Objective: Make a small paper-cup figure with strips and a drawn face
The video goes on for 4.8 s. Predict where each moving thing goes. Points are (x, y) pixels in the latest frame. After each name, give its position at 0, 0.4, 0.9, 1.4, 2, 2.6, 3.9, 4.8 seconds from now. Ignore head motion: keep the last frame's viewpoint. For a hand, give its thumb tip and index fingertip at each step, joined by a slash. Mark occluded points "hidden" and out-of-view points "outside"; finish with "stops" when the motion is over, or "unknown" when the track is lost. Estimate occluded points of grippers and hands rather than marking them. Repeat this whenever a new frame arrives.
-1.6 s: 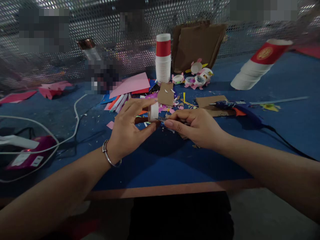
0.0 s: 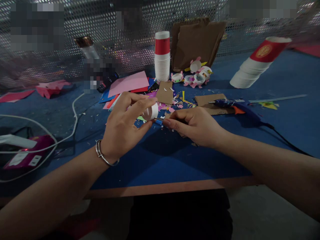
white paper cup base: (152, 111) (153, 111) (155, 115) (155, 117) (150, 119) (157, 136) (155, 123) (159, 126)
small metal thread snips: (162, 120) (167, 113) (168, 113) (168, 114) (170, 110) (173, 123) (167, 118) (169, 121)
left hand: (152, 117)/(159, 103) (156, 120)/(158, 102) (156, 122)/(163, 107) (152, 120)/(165, 108) (154, 120)/(157, 120) (166, 135)/(159, 141) (165, 126)/(157, 129) (165, 130)/(154, 135)
right hand: (159, 121)/(172, 132) (161, 116)/(178, 128) (162, 118)/(177, 130) (162, 118)/(180, 131) (162, 117)/(175, 122) (162, 130)/(167, 132) (162, 127)/(172, 129) (163, 135)/(171, 132)

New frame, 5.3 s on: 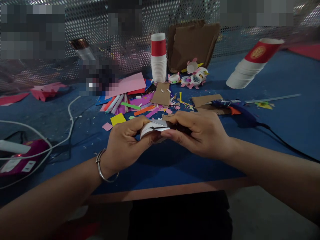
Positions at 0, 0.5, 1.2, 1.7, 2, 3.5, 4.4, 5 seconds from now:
white paper cup base: (154, 129) (154, 127) (150, 128) (150, 126) (151, 121) (154, 129) (150, 117) (149, 117)
small metal thread snips: (166, 125) (165, 123) (164, 122) (166, 110) (165, 116) (168, 113) (162, 120) (160, 123)
left hand: (163, 133)/(151, 140) (165, 130)/(155, 139) (161, 132)/(151, 138) (165, 126)/(159, 127) (160, 116)/(159, 116) (160, 141)/(160, 119) (156, 131)/(156, 104) (157, 131)/(155, 106)
right hand: (159, 135)/(171, 134) (158, 132)/(171, 133) (161, 130)/(175, 135) (162, 113)/(177, 123) (160, 121)/(170, 125) (159, 127)/(164, 122) (157, 122)/(174, 133) (155, 125)/(170, 136)

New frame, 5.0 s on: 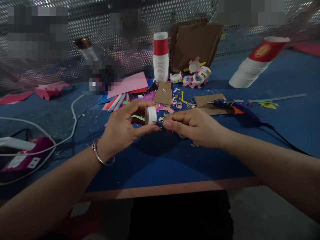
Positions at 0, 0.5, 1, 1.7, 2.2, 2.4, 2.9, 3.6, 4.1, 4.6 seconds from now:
white paper cup base: (151, 116) (151, 118) (148, 115) (153, 121) (152, 122) (153, 119) (150, 128) (155, 146) (158, 148) (154, 130)
small metal thread snips: (162, 122) (162, 124) (162, 122) (163, 120) (163, 122) (164, 121) (173, 118) (172, 132) (172, 131) (165, 120)
left hand: (159, 129)/(157, 105) (161, 131)/(158, 108) (156, 126)/(153, 106) (160, 133)/(159, 111) (159, 133)/(158, 113) (151, 123)/(160, 113) (156, 130)/(151, 138) (164, 146)/(158, 150) (171, 152)/(168, 150) (166, 126)/(158, 132)
right hand: (157, 123)/(172, 135) (160, 126)/(173, 137) (158, 123)/(174, 135) (160, 120)/(175, 134) (159, 123)/(176, 134) (159, 122)/(180, 134) (158, 127)/(175, 127) (160, 139)/(167, 141) (163, 149)/(179, 145) (163, 124)/(173, 131)

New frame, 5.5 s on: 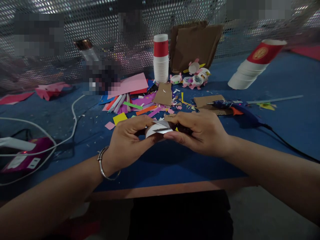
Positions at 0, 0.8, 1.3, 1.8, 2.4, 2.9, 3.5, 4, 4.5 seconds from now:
white paper cup base: (157, 129) (156, 131) (154, 131) (152, 129) (159, 135) (159, 128) (165, 142) stops
small metal thread snips: (166, 125) (167, 116) (166, 115) (164, 121) (173, 122) (177, 117) (173, 130) (184, 112) (183, 116)
left hand: (163, 135)/(161, 137) (168, 132)/(161, 130) (167, 134)/(161, 129) (164, 126)/(155, 129) (170, 134)/(159, 130) (157, 113)/(158, 118) (152, 120)/(149, 114) (144, 115)/(146, 112) (159, 123)/(162, 121)
right hand: (163, 138)/(169, 134) (163, 121)/(178, 128) (163, 116)/(177, 127) (160, 121)/(177, 131) (157, 129)/(172, 129) (166, 122)/(174, 125) (169, 136)/(175, 137) (182, 115)/(188, 116) (186, 117)/(190, 114)

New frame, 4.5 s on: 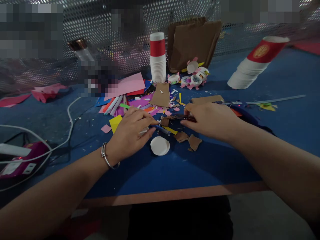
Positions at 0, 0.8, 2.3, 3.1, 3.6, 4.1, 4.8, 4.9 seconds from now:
small metal thread snips: (181, 118) (188, 117) (166, 116) (167, 106) (172, 104) (166, 108) (166, 112) (166, 112)
small brown cardboard scrap: (181, 137) (183, 129) (161, 124) (162, 125) (164, 118) (158, 114) (162, 119) (162, 119)
left hand: (155, 127)/(158, 124) (181, 136)/(182, 133) (171, 121)/(163, 121) (175, 129)/(164, 126) (172, 128)/(165, 114) (168, 117)/(158, 119) (165, 114)/(162, 123) (167, 115)/(163, 123)
right hand: (184, 120)/(188, 116) (185, 118)/(187, 117) (162, 119)/(173, 124) (163, 110)/(171, 117) (161, 117)/(170, 116) (166, 110)/(174, 120) (165, 111)/(172, 123) (163, 113)/(172, 124)

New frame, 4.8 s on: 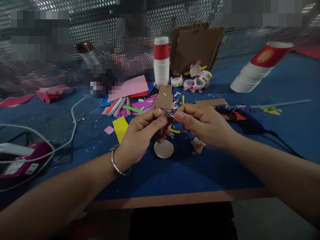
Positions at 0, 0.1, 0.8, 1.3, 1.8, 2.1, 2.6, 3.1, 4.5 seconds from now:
small metal thread snips: (171, 115) (171, 115) (175, 108) (178, 114) (180, 115) (180, 115) (179, 116) (178, 116) (181, 122)
small brown cardboard scrap: (167, 121) (167, 121) (168, 124) (165, 143) (164, 147) stops
left hand: (170, 116)/(167, 125) (172, 117)/(169, 126) (171, 117)/(170, 126) (169, 146)/(169, 146) (160, 141)/(166, 140) (162, 145)/(168, 144) (162, 146)/(168, 147) (162, 145)/(170, 137) (165, 151)/(167, 148)
right hand: (172, 114)/(177, 126) (170, 116)/(177, 127) (173, 108)/(184, 122) (173, 115)/(186, 119) (174, 118)/(186, 120) (174, 119)/(185, 120) (174, 119)/(184, 121) (173, 120)/(184, 121) (180, 123)/(192, 124)

